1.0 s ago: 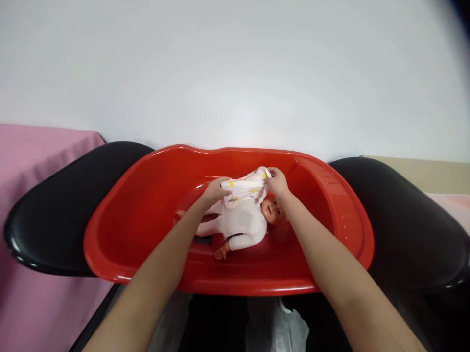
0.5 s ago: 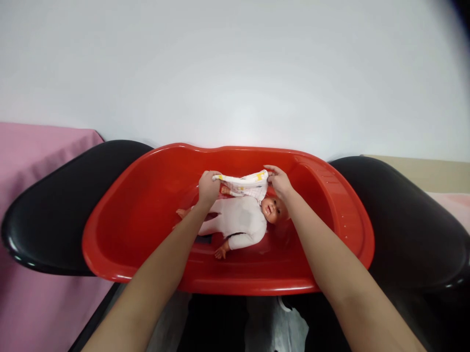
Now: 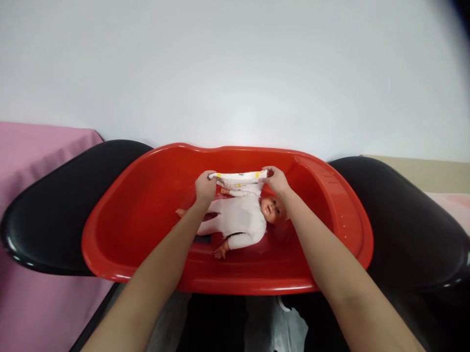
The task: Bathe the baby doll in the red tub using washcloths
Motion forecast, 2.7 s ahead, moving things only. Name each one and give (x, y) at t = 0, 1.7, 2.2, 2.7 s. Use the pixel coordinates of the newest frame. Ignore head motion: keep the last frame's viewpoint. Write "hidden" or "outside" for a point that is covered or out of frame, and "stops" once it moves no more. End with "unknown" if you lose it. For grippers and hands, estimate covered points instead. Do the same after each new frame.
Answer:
white washcloth with yellow print: (240, 181) (238, 182) (237, 191) (236, 190)

